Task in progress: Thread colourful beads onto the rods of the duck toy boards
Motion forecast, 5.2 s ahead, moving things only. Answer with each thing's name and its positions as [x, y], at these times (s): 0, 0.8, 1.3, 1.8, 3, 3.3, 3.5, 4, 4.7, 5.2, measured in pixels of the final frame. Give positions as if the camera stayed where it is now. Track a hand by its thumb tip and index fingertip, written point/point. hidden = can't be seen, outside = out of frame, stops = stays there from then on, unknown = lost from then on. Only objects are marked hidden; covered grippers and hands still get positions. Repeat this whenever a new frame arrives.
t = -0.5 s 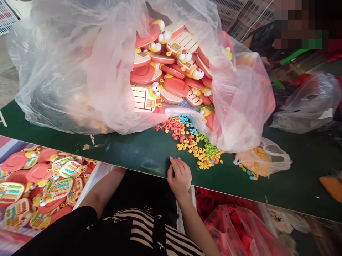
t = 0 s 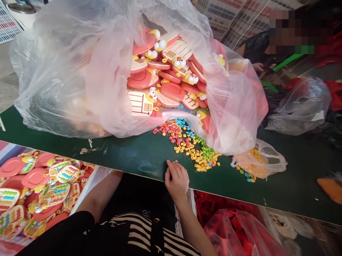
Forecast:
cream and red duck toy board: [141, 103] [141, 103] [140, 101] hidden [161, 159] stops
right hand: [170, 168]/[166, 159] [171, 170]/[166, 161] [171, 170]/[167, 161] [172, 170]/[167, 163] [172, 149]/[168, 146] [174, 150]/[168, 145] [174, 152]/[169, 146] [169, 154]/[163, 145] [171, 150]/[167, 145] [168, 144]/[162, 138]

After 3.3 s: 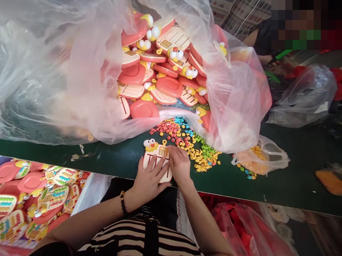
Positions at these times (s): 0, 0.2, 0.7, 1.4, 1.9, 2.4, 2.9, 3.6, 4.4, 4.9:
left hand: [170, 182]/[169, 165] [169, 182]/[167, 163] [165, 177]/[163, 158] [162, 183]/[157, 161] [159, 181]/[157, 157] [161, 184]/[156, 161] [163, 185]/[166, 157] [162, 182]/[156, 159] [162, 185]/[155, 159] [165, 183]/[161, 160]
right hand: [172, 152]/[166, 147] [172, 155]/[167, 147] [166, 157]/[160, 148] [168, 152]/[165, 147] [166, 146]/[159, 139] [168, 152]/[164, 148] [174, 147]/[169, 144] [167, 159]/[165, 150] [164, 136]/[160, 134] [168, 156]/[164, 151]

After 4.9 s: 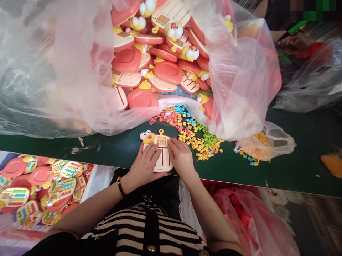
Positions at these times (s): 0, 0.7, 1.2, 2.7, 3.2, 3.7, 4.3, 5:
left hand: [167, 172]/[162, 149] [170, 174]/[173, 144] [173, 170]/[171, 148] [162, 174]/[161, 153] [165, 172]/[160, 149] [164, 171]/[160, 151] [163, 174]/[160, 146] [165, 171]/[160, 155]
right hand: [168, 146]/[164, 141] [170, 122]/[167, 120] [171, 135]/[168, 134] [184, 150]/[181, 147] [170, 138]/[166, 133] [165, 154]/[164, 141] [185, 147]/[183, 143] [163, 153]/[163, 141]

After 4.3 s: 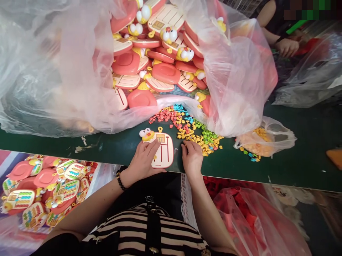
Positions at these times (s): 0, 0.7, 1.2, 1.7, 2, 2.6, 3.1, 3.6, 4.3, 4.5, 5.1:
left hand: [164, 171]/[160, 143] [165, 167]/[160, 152] [162, 168]/[160, 144] [167, 166]/[163, 144] [167, 165]/[163, 144] [166, 165]/[161, 144] [167, 165]/[160, 142] [166, 166]/[164, 148] [166, 165]/[164, 147] [166, 165]/[164, 147] [167, 164]/[162, 144]
right hand: [184, 144]/[183, 140] [163, 149]/[162, 138] [171, 146]/[165, 137] [190, 119]/[185, 115] [186, 118]/[182, 115] [165, 136]/[161, 132] [163, 149]/[158, 140] [180, 119]/[177, 117] [188, 121]/[186, 120] [187, 122]/[185, 122] [166, 144]/[161, 137]

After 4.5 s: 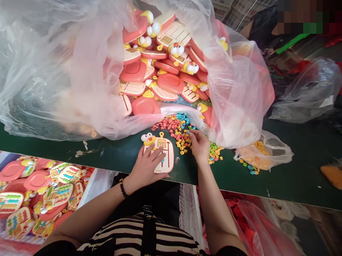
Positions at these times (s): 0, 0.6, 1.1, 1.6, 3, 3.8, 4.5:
blue bead: hidden hidden [163, 152] hidden [164, 159] stops
left hand: [168, 175]/[166, 155] [168, 173]/[164, 152] [168, 174]/[163, 149] [166, 175]/[164, 157] [169, 172]/[167, 150] [169, 169]/[165, 145] [170, 171]/[168, 150]
right hand: [190, 132]/[188, 131] [168, 153]/[164, 146] [174, 150]/[166, 145] [180, 131]/[178, 129] [188, 127]/[185, 125] [169, 150]/[163, 146] [202, 160]/[202, 156]

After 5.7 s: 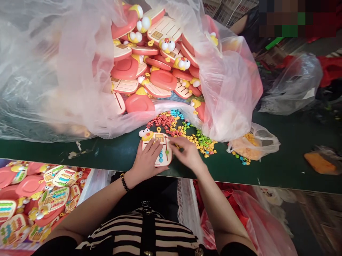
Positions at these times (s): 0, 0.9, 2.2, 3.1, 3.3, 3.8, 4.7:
right hand: [175, 140]/[169, 135] [168, 141]/[163, 134] [167, 140]/[161, 138] [166, 134]/[164, 135] [167, 138]/[163, 138] [170, 137]/[164, 133] [223, 150]/[219, 146]

